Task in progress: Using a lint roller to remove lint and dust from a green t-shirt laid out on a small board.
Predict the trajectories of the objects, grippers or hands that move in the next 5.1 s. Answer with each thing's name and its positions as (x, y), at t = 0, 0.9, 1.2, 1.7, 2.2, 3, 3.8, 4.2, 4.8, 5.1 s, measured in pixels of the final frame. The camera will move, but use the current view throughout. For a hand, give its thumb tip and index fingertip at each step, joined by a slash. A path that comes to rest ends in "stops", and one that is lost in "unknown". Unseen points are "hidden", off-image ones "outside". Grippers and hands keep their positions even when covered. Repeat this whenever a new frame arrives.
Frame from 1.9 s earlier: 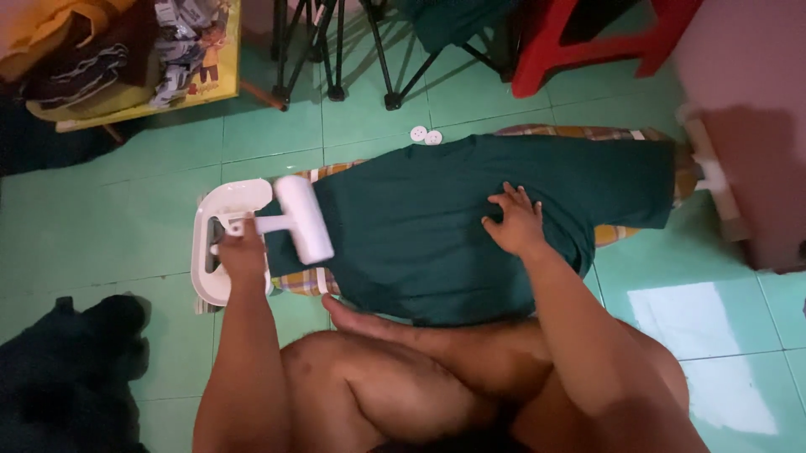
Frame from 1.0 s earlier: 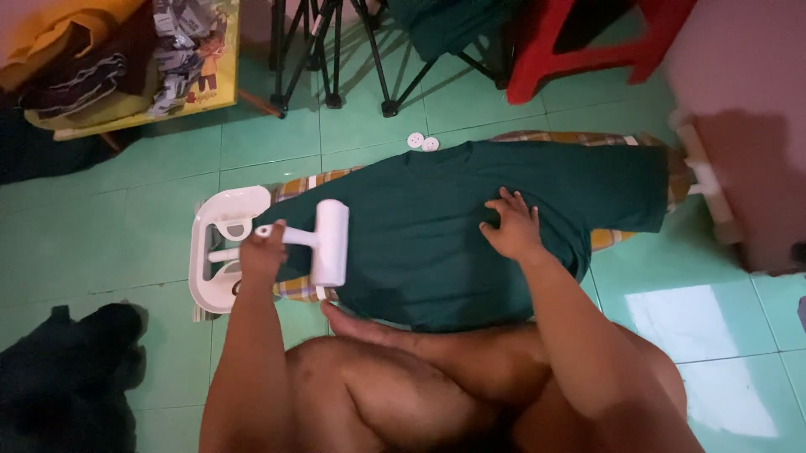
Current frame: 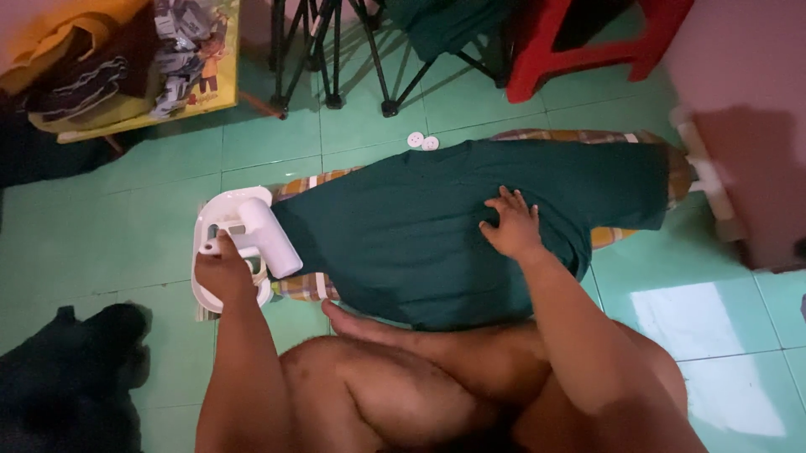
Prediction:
white lint roller: (259, 239) (305, 226) (331, 237) (306, 231) (290, 241) (283, 244) (292, 240) (305, 229) (284, 236) (331, 246)
left hand: (225, 232)/(226, 247) (265, 217)/(272, 239) (294, 223)/(293, 239) (262, 228)/(269, 248) (260, 256)/(245, 242) (243, 237)/(246, 258) (263, 232)/(263, 246) (274, 220)/(275, 234) (247, 233)/(249, 241) (305, 227)/(300, 239)

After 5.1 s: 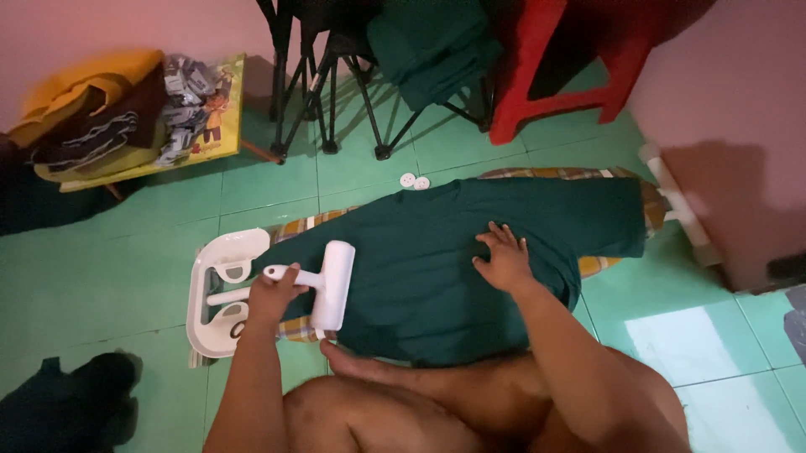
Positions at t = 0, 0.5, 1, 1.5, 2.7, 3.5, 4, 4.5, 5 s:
white lint roller: (322, 282) (297, 275) (279, 283) (314, 282) (303, 269) (282, 272) (279, 277) (314, 281) (279, 271)
left hand: (297, 264)/(291, 276) (272, 268)/(257, 279) (270, 289)/(249, 284) (280, 263)/(275, 280) (263, 261)/(266, 273) (244, 269)/(237, 276) (245, 271)/(242, 280) (279, 266)/(278, 276) (238, 272)/(235, 277)

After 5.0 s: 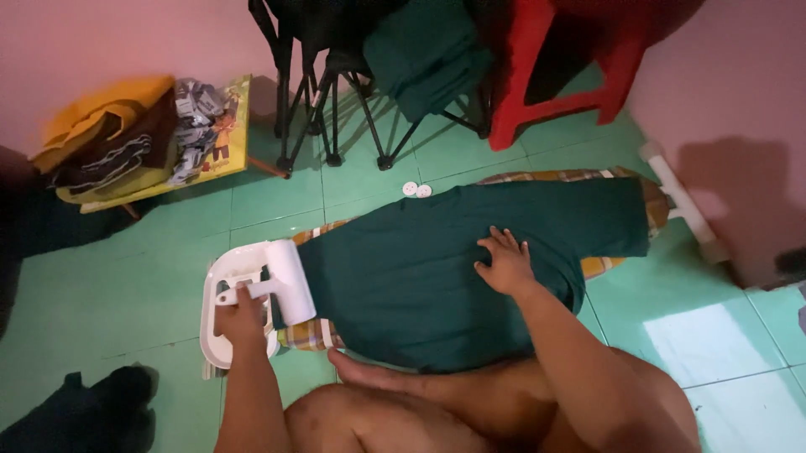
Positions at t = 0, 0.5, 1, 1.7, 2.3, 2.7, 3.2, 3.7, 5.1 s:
white lint roller: (280, 284) (275, 292) (309, 292) (341, 244) (470, 236) (568, 201) (559, 232) (555, 243) (563, 206)
left hand: (239, 287)/(236, 292) (234, 285)/(238, 294) (279, 289)/(276, 287) (309, 259)/(304, 265) (453, 294)/(441, 273) (323, 293)/(303, 308) (340, 309)/(327, 325) (323, 308)/(320, 316) (330, 268)/(316, 288)
right hand: (477, 264)/(481, 245) (478, 266)/(480, 246) (478, 267)/(480, 247) (474, 264)/(480, 236) (442, 261)/(438, 259) (556, 219)/(563, 222) (557, 252)/(570, 252) (554, 264)/(568, 263) (552, 221)/(563, 223)

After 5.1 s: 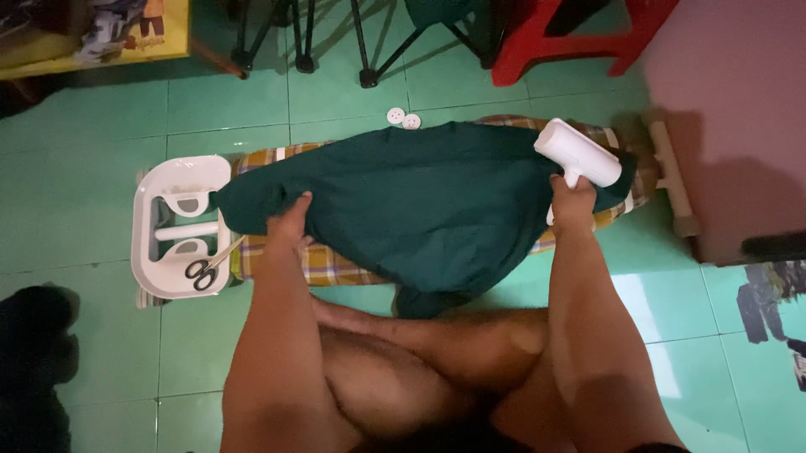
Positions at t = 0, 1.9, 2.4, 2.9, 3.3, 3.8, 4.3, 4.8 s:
white lint roller: (577, 157) (518, 160) (518, 160) (518, 160) (518, 160) (524, 156) (553, 150) (546, 163)
left hand: (312, 191)/(291, 211) (348, 201)/(331, 214) (362, 209)/(341, 217) (353, 218)/(323, 219) (341, 250)/(314, 242) (323, 215)/(306, 222) (307, 226)/(296, 230) (316, 206)/(292, 212)
right hand: (557, 172)/(566, 175) (512, 219)/(525, 235) (521, 206)/(532, 206) (536, 207)/(545, 205) (556, 205)/(564, 204) (539, 197)/(553, 190) (544, 185)/(555, 185) (546, 191)/(555, 191)

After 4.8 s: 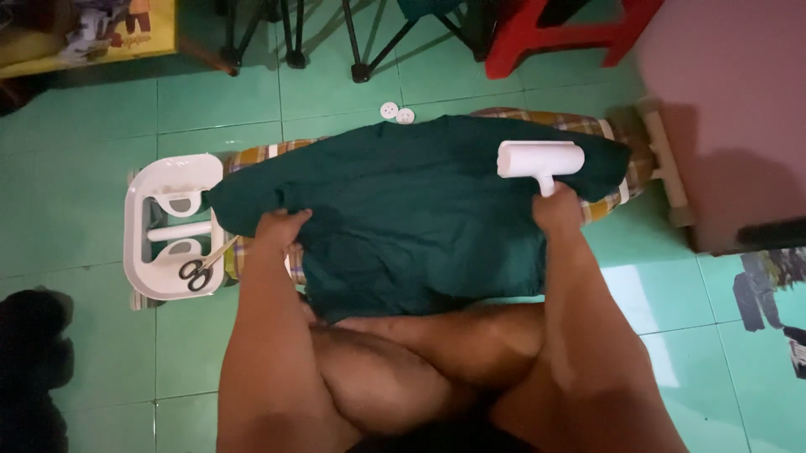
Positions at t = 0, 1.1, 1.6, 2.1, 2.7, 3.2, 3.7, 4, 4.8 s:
white lint roller: (542, 164) (573, 109) (573, 89) (555, 95) (503, 130) (554, 110) (557, 108) (547, 109) (467, 157)
dark green t-shirt: (421, 211) (426, 203) (419, 198) (417, 200) (416, 196) (415, 200) (424, 196) (416, 200) (428, 197)
left hand: (312, 210)/(288, 216) (304, 168)/(299, 181) (275, 147)/(274, 154) (277, 149)/(275, 155) (407, 187)/(392, 162) (525, 249)/(529, 238) (522, 255)/(523, 240) (509, 289)/(523, 267) (420, 171)/(406, 142)
right hand: (542, 191)/(550, 190) (560, 139)/(562, 140) (560, 118)/(559, 122) (546, 118)/(549, 122) (505, 161)/(514, 159) (552, 138)/(555, 134) (557, 130)/(558, 127) (549, 134)/(553, 128) (491, 151)/(488, 148)

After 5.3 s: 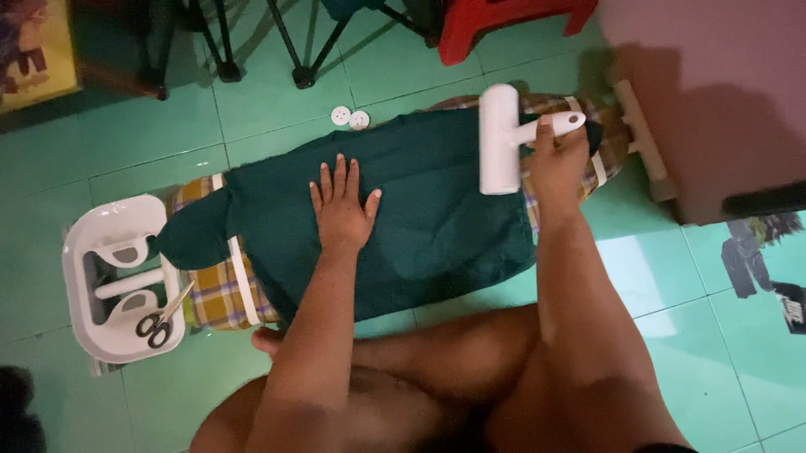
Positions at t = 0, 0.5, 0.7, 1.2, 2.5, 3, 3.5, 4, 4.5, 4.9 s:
white lint roller: (510, 137) (497, 154) (540, 137) (458, 167) (522, 142) (527, 147) (468, 171) (428, 188) (467, 161) (494, 169)
left hand: (376, 189)/(353, 161) (362, 177)/(338, 150) (361, 178)/(338, 150) (468, 263)/(462, 238) (320, 226)/(290, 200) stops
right hand: (542, 121)/(542, 123) (528, 132)/(538, 149) (570, 124)/(574, 130) (489, 145)/(491, 152) (537, 134)/(560, 124) (547, 136)/(560, 131) (489, 153)/(495, 145) (451, 162)/(454, 159) (488, 149)/(497, 139) (503, 155)/(517, 150)

